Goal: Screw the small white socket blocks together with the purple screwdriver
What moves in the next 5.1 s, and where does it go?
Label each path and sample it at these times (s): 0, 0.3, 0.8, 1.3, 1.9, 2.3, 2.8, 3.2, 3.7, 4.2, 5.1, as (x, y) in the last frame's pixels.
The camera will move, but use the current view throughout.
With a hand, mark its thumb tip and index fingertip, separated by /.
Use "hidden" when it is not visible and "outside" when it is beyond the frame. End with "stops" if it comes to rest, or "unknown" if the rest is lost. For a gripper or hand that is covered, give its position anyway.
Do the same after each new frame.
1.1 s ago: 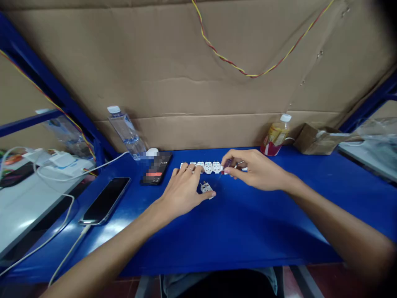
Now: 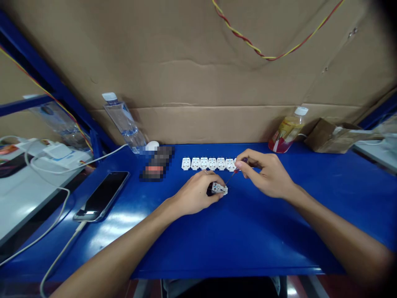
purple screwdriver: (238, 169) (237, 167) (233, 168) (229, 170) (230, 167) (231, 166) (230, 169) (229, 170) (230, 167) (231, 168) (229, 173)
right hand: (235, 161)/(236, 167) (233, 163)/(234, 167) (228, 168)/(224, 154) (231, 168)/(223, 162) (228, 171)/(224, 154) (229, 172)/(223, 155) (227, 174)/(223, 158) (229, 175)/(224, 158) (231, 174)/(225, 154) (231, 175)/(226, 156) (229, 180)/(226, 165)

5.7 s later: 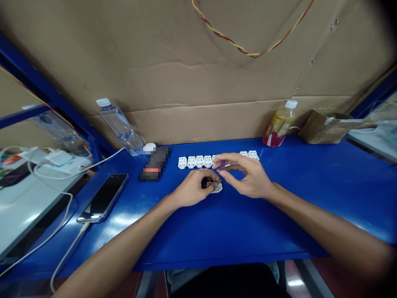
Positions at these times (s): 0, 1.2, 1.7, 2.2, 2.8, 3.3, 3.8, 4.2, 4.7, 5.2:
purple screwdriver: (222, 166) (227, 161) (226, 164) (224, 168) (221, 172) (221, 173) (221, 173) (220, 174) (221, 170) (220, 174)
left hand: (216, 184)/(219, 186) (217, 175)/(219, 179) (214, 196)/(213, 187) stops
right hand: (222, 175)/(214, 157) (227, 168)/(223, 150) (224, 171)/(222, 153) (223, 178)/(221, 161) (218, 177)/(217, 166) (217, 184)/(213, 166) (220, 180)/(217, 166) (221, 181)/(214, 165) (222, 178)/(215, 157) (221, 182)/(214, 169)

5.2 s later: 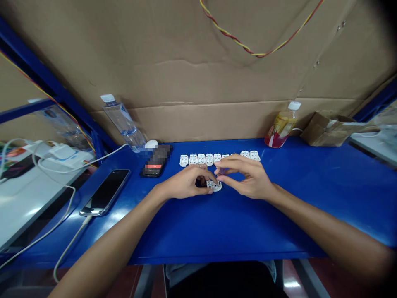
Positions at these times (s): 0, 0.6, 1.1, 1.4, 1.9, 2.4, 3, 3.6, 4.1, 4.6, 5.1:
purple screwdriver: (221, 172) (220, 172) (226, 164) (226, 181) (223, 184) hidden hidden (229, 181) (231, 173) (229, 174) (229, 180)
left hand: (214, 192)/(218, 187) (214, 192)/(218, 186) (214, 193)/(219, 186) (214, 192)/(218, 188) (214, 192)/(216, 189) (214, 192)/(215, 189) (214, 191)/(219, 182) (217, 180)/(216, 184) (213, 178)/(215, 181) (205, 176)/(205, 180) (204, 178)/(209, 180)
right hand: (222, 181)/(216, 167) (222, 179)/(214, 163) (230, 171)/(225, 151) (221, 187)/(222, 185) (222, 187)/(221, 189) (223, 186)/(221, 189) (223, 188)/(220, 190) (222, 182)/(217, 186) (226, 177)/(221, 178) (226, 174)/(219, 176) (223, 183)/(217, 182)

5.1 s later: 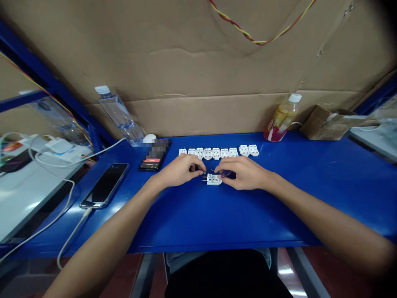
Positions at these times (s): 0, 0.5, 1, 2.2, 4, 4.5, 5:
purple screwdriver: (227, 174) (223, 190) (222, 187) (223, 184) hidden hidden hidden
small white socket block: (214, 179) (207, 187) (187, 188) (173, 154) hidden (173, 155) (173, 155)
small white socket block: (182, 152) (182, 152) (182, 152) (182, 152) (184, 165) (192, 181) (196, 181)
tiny white plastic piece: (194, 170) (182, 168) (170, 166) stops
left hand: (203, 172)/(207, 174) (204, 175)/(204, 173) (186, 185)/(188, 183) (173, 152)/(179, 147) (181, 170)/(184, 169) (191, 187)/(193, 186) unknown
right hand: (222, 177)/(216, 175) (222, 191)/(212, 194) (218, 189)/(211, 191) (219, 186)/(212, 188) unknown

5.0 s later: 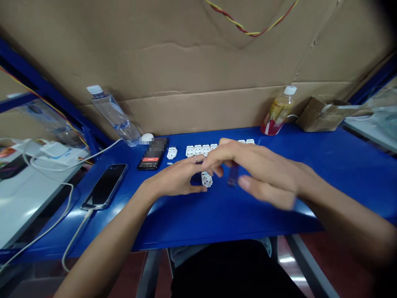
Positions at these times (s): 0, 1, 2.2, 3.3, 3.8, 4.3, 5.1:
small white socket block: (197, 178) (207, 177) (213, 181) stops

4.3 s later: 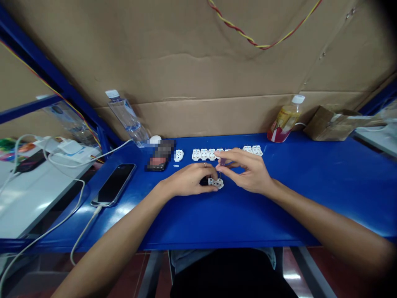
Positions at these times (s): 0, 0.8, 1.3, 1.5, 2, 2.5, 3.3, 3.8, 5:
purple screwdriver: (221, 164) (222, 164) (223, 161) (222, 164) (225, 160) (230, 156) (228, 158) (226, 162) (223, 168)
left hand: (218, 190)/(218, 183) (218, 190)/(219, 182) (217, 190)/(218, 183) (217, 190)/(219, 182) (217, 190)/(219, 183) (219, 184)/(220, 178) (218, 173)/(220, 174) (216, 190)/(214, 181) (215, 191)/(213, 182)
right hand: (222, 170)/(216, 155) (222, 170)/(216, 154) (223, 168)/(217, 150) (223, 169)/(217, 155) (225, 167)/(219, 149) (229, 162)/(228, 146) (227, 165)/(226, 150) (224, 171)/(223, 154) (219, 178)/(219, 161)

